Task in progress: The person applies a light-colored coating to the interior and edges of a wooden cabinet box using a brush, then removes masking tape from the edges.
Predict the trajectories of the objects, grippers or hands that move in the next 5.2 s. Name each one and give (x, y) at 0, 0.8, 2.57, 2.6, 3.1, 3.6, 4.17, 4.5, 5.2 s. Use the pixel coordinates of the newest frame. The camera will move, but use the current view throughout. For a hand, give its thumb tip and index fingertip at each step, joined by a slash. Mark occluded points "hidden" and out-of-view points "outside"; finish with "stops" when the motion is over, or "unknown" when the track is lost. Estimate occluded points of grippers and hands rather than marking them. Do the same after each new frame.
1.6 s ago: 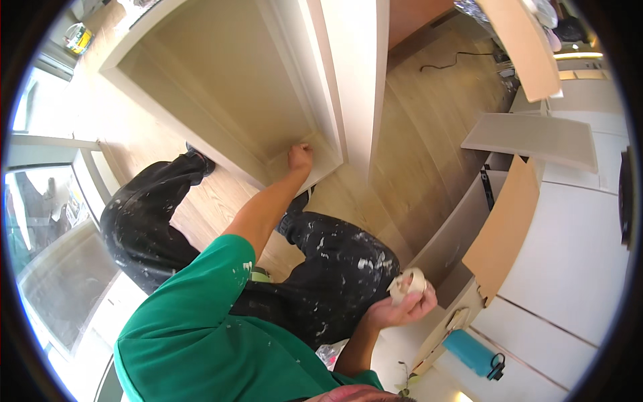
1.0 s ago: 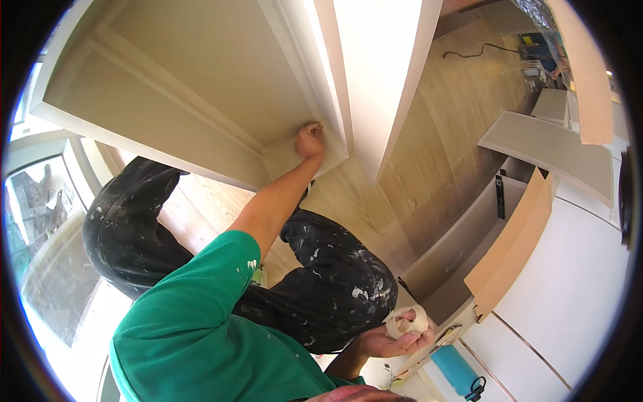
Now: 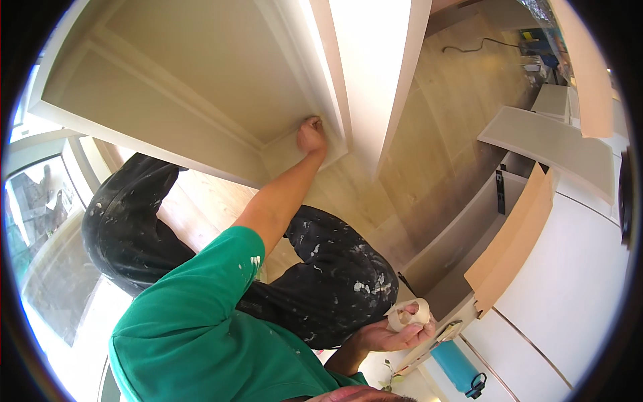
crumpled masking tape wad: (408, 314) (409, 313) (258, 272) (258, 271) (212, 235) (97, 126) (107, 118) stops
thin red paintbrush: (428, 347) (428, 347) (428, 347) (428, 347) (429, 350) (430, 353) (438, 355) (437, 371) (444, 372)
left hand: (320, 123)/(319, 120) (323, 124)/(321, 122) (252, 254)/(267, 256) (248, 253)/(265, 256) (199, 212)/(209, 210) (83, 118)/(96, 102) (90, 116)/(113, 97) (94, 112)/(114, 94) (94, 113)/(112, 97)
right hand: (418, 326)/(427, 315) (417, 324)/(426, 315) (263, 292)/(277, 268) (259, 291)/(275, 267) (252, 344)/(337, 313) (430, 348)/(436, 349) (431, 360)/(436, 357) (440, 362)/(443, 355) (444, 361)/(444, 355)

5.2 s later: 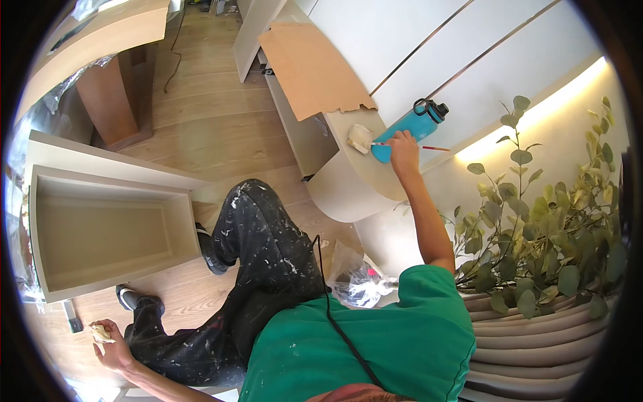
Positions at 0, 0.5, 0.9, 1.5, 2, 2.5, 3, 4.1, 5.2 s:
crumpled masking tape wad: (100, 335) (100, 336) (102, 338) (50, 327) hidden hidden hidden hidden hidden
thin red paintbrush: (408, 146) (412, 149) (408, 148) (185, 246) (150, 210) (144, 207) stops
right hand: (394, 145)/(388, 144) (400, 148)/(397, 147) (399, 144)/(395, 134) (198, 219)/(189, 220) (164, 204)/(158, 204) (156, 203)/(156, 201) (157, 199)/(159, 196) stops

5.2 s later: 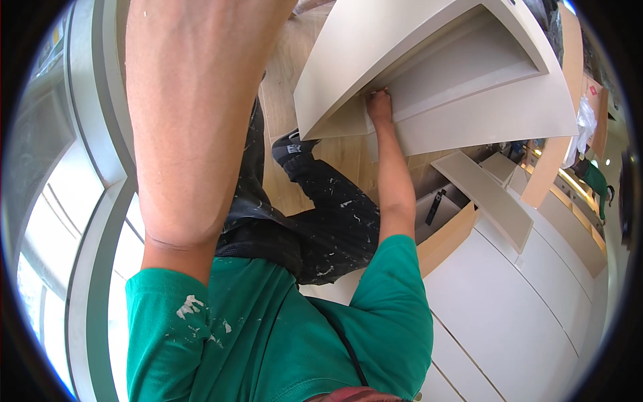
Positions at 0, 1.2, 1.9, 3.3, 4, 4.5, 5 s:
thin red paintbrush: (378, 91) (379, 91) (379, 90) (406, 279) (382, 307) (367, 295) hidden
right hand: (370, 89)/(372, 93) (371, 88)/(371, 91) (371, 88)/(373, 90) (405, 286)/(425, 274) (383, 311)/(385, 310) (368, 296)/(375, 297) (373, 307)/(378, 310)

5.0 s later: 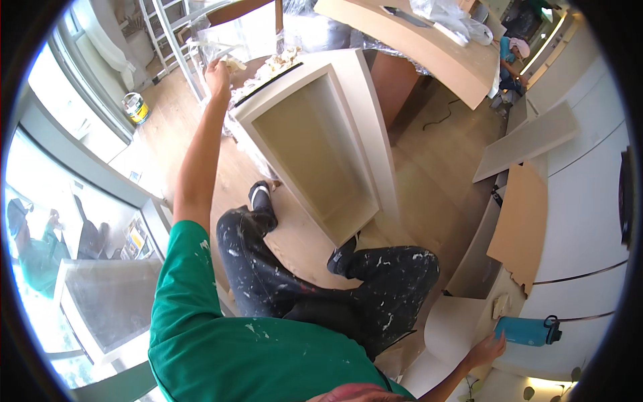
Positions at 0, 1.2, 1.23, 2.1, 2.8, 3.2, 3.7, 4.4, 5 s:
left hand: (224, 64)/(226, 61) (213, 113)/(215, 111) (217, 112)/(218, 111) (267, 131)/(234, 113) (260, 133)/(233, 112) (258, 132)/(228, 112) (268, 131)/(234, 112) (276, 113)/(249, 94) (334, 87)/(332, 85)
right hand: (498, 336)/(505, 335) (383, 209)/(379, 205) (374, 204)/(368, 201) (374, 212)/(373, 209) (372, 210)/(372, 207) (368, 205)/(366, 203) (329, 134)/(327, 131) (362, 177)/(361, 174) (410, 247)/(417, 235)

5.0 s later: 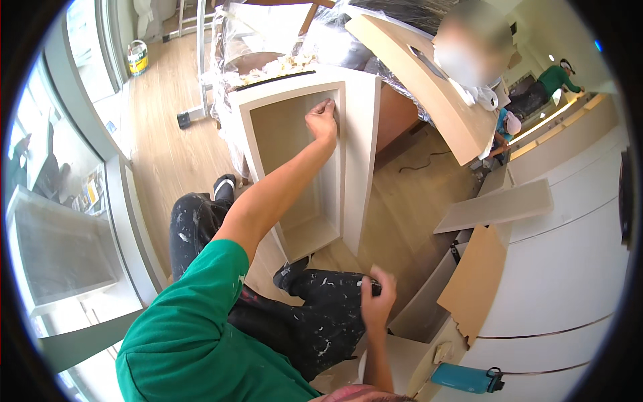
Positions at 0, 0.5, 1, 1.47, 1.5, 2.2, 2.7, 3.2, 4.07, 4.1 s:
long masking tape strip: hidden hidden hidden hidden hidden (335, 117) (335, 117) (331, 110) (319, 177) (318, 182)
left hand: (330, 101)/(328, 100) (327, 93)/(325, 95) (331, 100)/(330, 101) (330, 97)/(327, 98) (330, 97)/(328, 99) (332, 101)/(331, 99) (332, 98)/(331, 103) (331, 98)/(327, 97) (299, 199)/(297, 200) (298, 205)/(295, 205)
right hand: (364, 277)/(373, 268) (346, 163)/(374, 150) (347, 169)/(374, 153) (345, 169)/(372, 151) (345, 169)/(372, 151) (347, 174)/(374, 154) (347, 172)/(375, 153) (347, 173)/(375, 154) (360, 176)/(384, 159) (354, 181)/(372, 163)

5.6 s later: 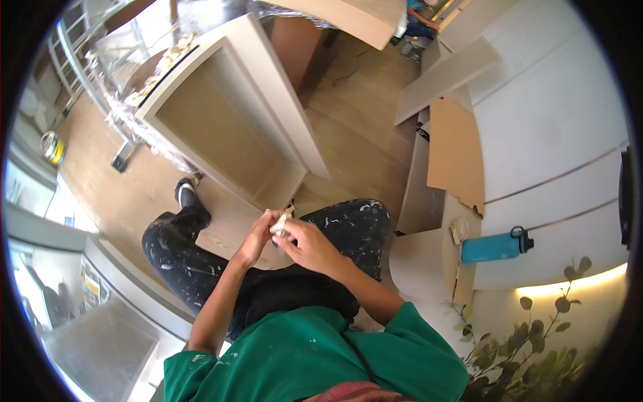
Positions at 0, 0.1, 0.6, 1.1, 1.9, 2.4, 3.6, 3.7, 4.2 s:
long masking tape strip: (280, 223) (286, 210) (110, 213) (122, 186) (116, 187) (130, 146) (130, 123) (127, 119) (124, 110)
left hand: (271, 213)/(284, 216) (270, 215)/(283, 224) (87, 212)/(93, 209) (125, 199)/(124, 197) (125, 197)/(118, 192) (109, 157)/(123, 148) (123, 138)/(130, 129) (124, 130)/(130, 127) (127, 123)/(131, 120)
right hand: (276, 241)/(277, 234) (283, 229)/(282, 221) (303, 168)/(292, 165) (275, 175)/(274, 172) (190, 150)/(191, 140) (158, 124)/(157, 119) (152, 121)/(151, 115) stops

